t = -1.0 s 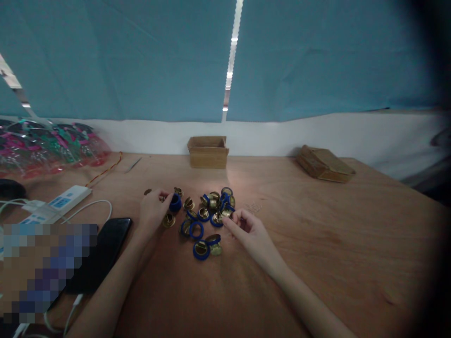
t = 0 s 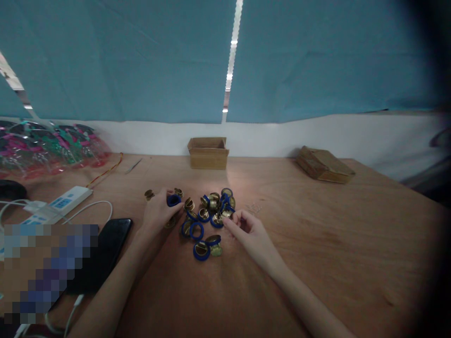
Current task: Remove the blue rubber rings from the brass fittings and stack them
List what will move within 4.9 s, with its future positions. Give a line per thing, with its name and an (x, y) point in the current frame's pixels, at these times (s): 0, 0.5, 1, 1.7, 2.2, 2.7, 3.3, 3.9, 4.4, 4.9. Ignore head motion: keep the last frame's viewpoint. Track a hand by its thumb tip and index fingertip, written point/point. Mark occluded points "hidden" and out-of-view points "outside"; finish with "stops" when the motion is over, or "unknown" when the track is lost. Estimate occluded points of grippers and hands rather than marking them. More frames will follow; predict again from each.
brass fitting: (227, 215) (227, 216) (227, 216) (227, 216) (227, 216) (227, 216) (222, 223) (219, 219) (220, 224) (218, 225)
left hand: (182, 202)/(174, 193) (182, 201)/(174, 193) (182, 203)/(174, 192) (182, 203)/(176, 192) (182, 202)/(175, 192) (183, 202)/(176, 191) (215, 222)/(223, 225) (222, 224)/(221, 214) (223, 225)/(222, 222) (222, 221)/(223, 219)
right hand: (224, 218)/(238, 227) (224, 218)/(237, 227) (224, 218)/(237, 227) (224, 217)/(237, 227) (223, 218)/(237, 226) (223, 218)/(236, 226) (218, 228)/(232, 233) (215, 234)/(222, 241) (220, 234)/(227, 245) (222, 228)/(228, 244)

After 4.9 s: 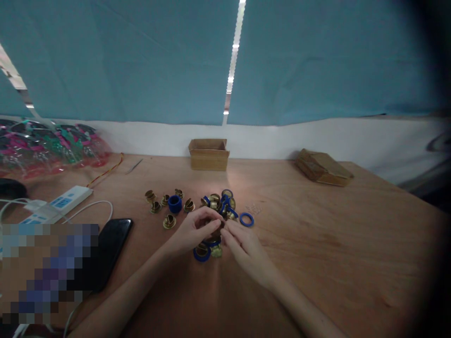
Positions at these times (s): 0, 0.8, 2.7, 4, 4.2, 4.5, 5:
brass fitting: (218, 226) (197, 211) (157, 212) (156, 218) stops
blue rubber ring: (214, 241) (214, 241) (214, 241) (217, 224) (215, 216) stops
brass fitting: (216, 252) (216, 252) (216, 252) (219, 233) (217, 224) (220, 222) (220, 221)
left hand: (222, 222)/(223, 220) (206, 207)/(204, 208) (166, 216)/(166, 207) (217, 225)/(216, 230) (213, 216)/(214, 220) (215, 221)/(219, 220) (220, 225)/(223, 215)
right hand: (222, 229)/(228, 245) (230, 218)/(229, 230) (256, 202)/(259, 215) (240, 211)/(236, 212) (223, 227)/(222, 218) stops

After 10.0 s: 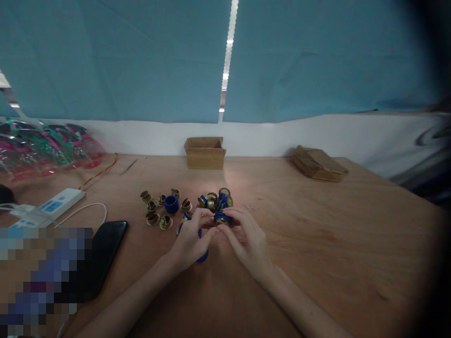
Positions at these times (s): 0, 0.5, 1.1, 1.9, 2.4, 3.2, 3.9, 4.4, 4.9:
blue rubber ring: (221, 217) (220, 218) (220, 224) (221, 228) (216, 225) (172, 199) stops
left hand: (218, 228)/(214, 218) (216, 227)/(212, 218) (214, 228)/(209, 222) (217, 227)/(210, 225) (213, 219)/(211, 217) (168, 196)/(166, 195) (189, 198)/(190, 200) (213, 214)/(209, 215) (216, 217)/(217, 210)
right hand: (223, 226)/(224, 214) (223, 226)/(225, 215) (226, 226)/(226, 223) (227, 217)/(226, 224) (231, 210)/(232, 217) (226, 214)/(230, 222) (225, 213)/(230, 223) (224, 226)/(222, 227) (227, 223)/(224, 218)

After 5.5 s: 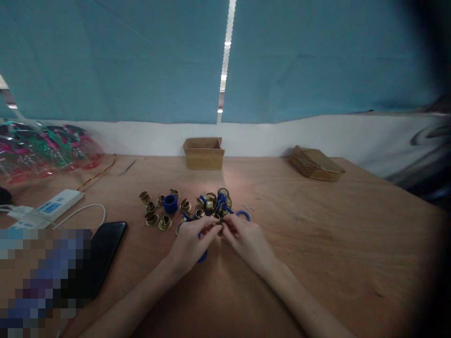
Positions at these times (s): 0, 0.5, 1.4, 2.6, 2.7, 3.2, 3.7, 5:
brass fitting: (221, 225) (219, 224) (217, 222) (218, 224) (218, 224) (218, 226) (220, 229) (210, 217)
left hand: (218, 228)/(222, 223) (218, 227)/(219, 223) (220, 227)/(216, 215) (215, 232)/(221, 214) (215, 233)/(222, 212) (216, 233)/(224, 216) (218, 235)/(226, 219) (213, 223)/(213, 211)
right hand: (225, 225)/(221, 224) (225, 227)/(219, 223) (226, 226)/(219, 218) (222, 226)/(230, 236) (222, 228)/(231, 238) (223, 228)/(233, 239) (225, 228)/(234, 242) (255, 205)/(253, 201)

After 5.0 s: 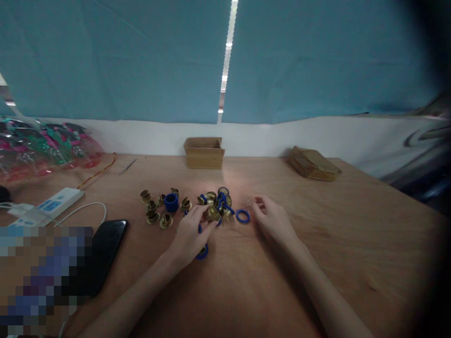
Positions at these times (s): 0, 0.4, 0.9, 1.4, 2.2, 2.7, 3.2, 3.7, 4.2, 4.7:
brass fitting: (212, 215) (177, 192) (168, 190) (163, 230) (158, 233) stops
brass fitting with blue ring: (228, 212) (228, 212) (228, 212) (228, 212) (228, 212) (228, 212) (221, 215) (212, 222) (213, 218) (214, 217)
left hand: (214, 221)/(214, 209) (185, 193)/(174, 181) (175, 193)/(171, 183) (172, 224)/(163, 227) (165, 236)/(155, 233) (164, 220)/(150, 222) (212, 221)/(214, 200) (214, 222)/(217, 214) (216, 220)/(214, 215) (219, 223)/(219, 217)
right hand: (254, 204)/(253, 200) (246, 206)/(245, 205) (244, 208)/(241, 207) (243, 209)/(240, 212) (234, 213)/(231, 208) (231, 213)/(230, 215) (226, 212)/(222, 216) (216, 226)/(212, 219) (220, 223)/(219, 215) (223, 222)/(220, 214)

